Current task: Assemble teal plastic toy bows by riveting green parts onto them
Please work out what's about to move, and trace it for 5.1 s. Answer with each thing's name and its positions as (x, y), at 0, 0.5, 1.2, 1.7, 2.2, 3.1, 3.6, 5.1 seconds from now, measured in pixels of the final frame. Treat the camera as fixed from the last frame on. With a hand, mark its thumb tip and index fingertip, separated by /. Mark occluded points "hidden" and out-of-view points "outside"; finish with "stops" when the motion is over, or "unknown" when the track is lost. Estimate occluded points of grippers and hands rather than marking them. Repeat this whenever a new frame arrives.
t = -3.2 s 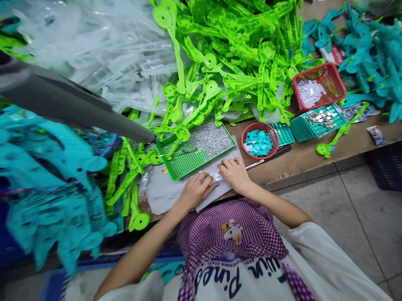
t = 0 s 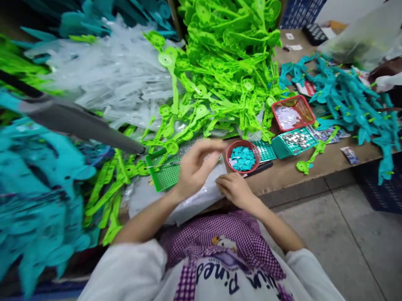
bunch of small white plastic pieces: (202, 194) (202, 194) (206, 193) (200, 194) (181, 195) (155, 214) (160, 214) hidden
left hand: (222, 150)/(227, 143) (190, 209)/(185, 192) (196, 205)/(203, 196) (191, 202)/(192, 203) (169, 193)/(171, 194) (141, 209)/(143, 212) (145, 215)/(150, 216) (303, 97)/(309, 93)
right hand: (221, 183)/(216, 182) (202, 195)/(197, 187) (213, 195)/(208, 187) (200, 184)/(193, 179) (170, 183)/(166, 180) (173, 209)/(171, 203) (189, 194)/(191, 196) (299, 108)/(296, 112)

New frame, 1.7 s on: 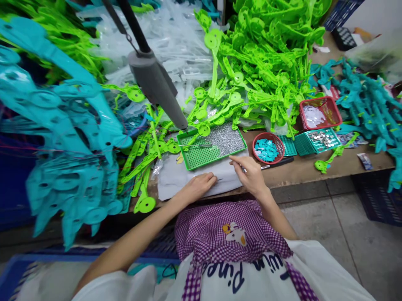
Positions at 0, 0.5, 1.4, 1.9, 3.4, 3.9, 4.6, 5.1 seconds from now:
bunch of small white plastic pieces: (217, 179) (202, 176) (178, 190) (183, 190) hidden hidden hidden hidden
left hand: (214, 183)/(214, 185) (200, 171)/(199, 172) (176, 180)/(174, 184) (182, 185)/(181, 189) (336, 97)/(343, 95) unknown
right hand: (235, 164)/(227, 159) (212, 157)/(206, 155) (197, 187)/(194, 182) (216, 174)/(216, 177) (326, 109)/(322, 112) (271, 135)/(267, 141) (234, 216)/(232, 217) (252, 184)/(249, 185)

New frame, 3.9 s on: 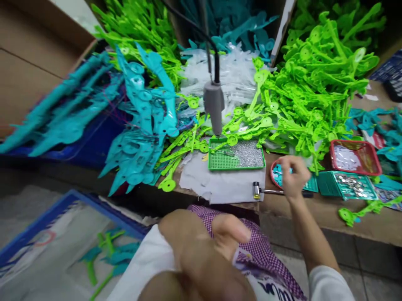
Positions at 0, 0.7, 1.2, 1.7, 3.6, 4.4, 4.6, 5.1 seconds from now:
brown cardboard box: (35, 71) (35, 71) (35, 71) (35, 71) hidden hidden hidden outside
right hand: (291, 161)/(286, 165) (234, 229)/(231, 229) (262, 202)/(258, 204) (309, 166)/(309, 169) (205, 198)/(210, 200) (190, 217)/(198, 217) (178, 228)/(182, 228) outside/(108, 299)

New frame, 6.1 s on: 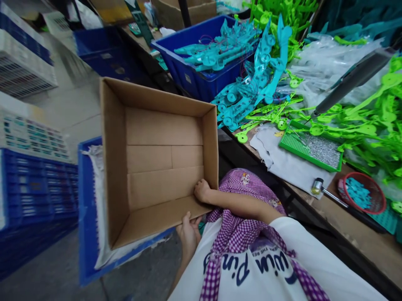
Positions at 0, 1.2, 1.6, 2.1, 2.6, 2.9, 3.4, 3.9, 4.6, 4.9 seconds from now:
brown cardboard box: (160, 161) (167, 155) stops
right hand: (196, 198)/(194, 192) (197, 193)/(199, 194) (198, 199)/(198, 196) (198, 196)/(200, 198) (197, 194)/(198, 197) (196, 191)/(197, 194) (197, 193)/(197, 196) stops

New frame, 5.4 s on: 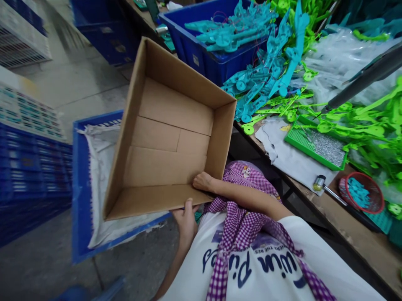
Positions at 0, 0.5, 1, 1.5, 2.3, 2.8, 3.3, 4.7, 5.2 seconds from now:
brown cardboard box: (170, 136) (172, 137) (176, 151) (176, 149) (172, 161) hidden hidden hidden hidden
left hand: (191, 198)/(179, 195) (190, 198)/(179, 194) (185, 198)/(179, 193) (184, 197)/(179, 191) (166, 197)/(168, 194) unknown
right hand: (196, 184)/(198, 187) (198, 184)/(200, 186) (207, 195)/(207, 198) (206, 199)/(208, 198) (216, 171)/(225, 183) (239, 170)/(247, 182) (265, 167)/(269, 184) outside/(391, 183) outside

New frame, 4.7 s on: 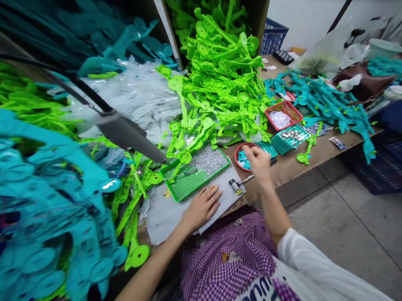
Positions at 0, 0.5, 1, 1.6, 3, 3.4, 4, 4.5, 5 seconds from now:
teal plastic toy bow: (60, 157) (60, 157) (60, 157) (39, 142) (191, 222) (201, 189) (211, 206) (203, 218) (202, 209)
left hand: (216, 204)/(222, 192) (205, 211)/(211, 202) outside (104, 170)/(69, 160) (136, 292)/(151, 268) (74, 271)/outside (139, 208)/(152, 203) (105, 188)/(107, 189) (197, 229)/(194, 207)
right hand: (245, 143)/(251, 160) (299, 123)/(299, 134) unknown

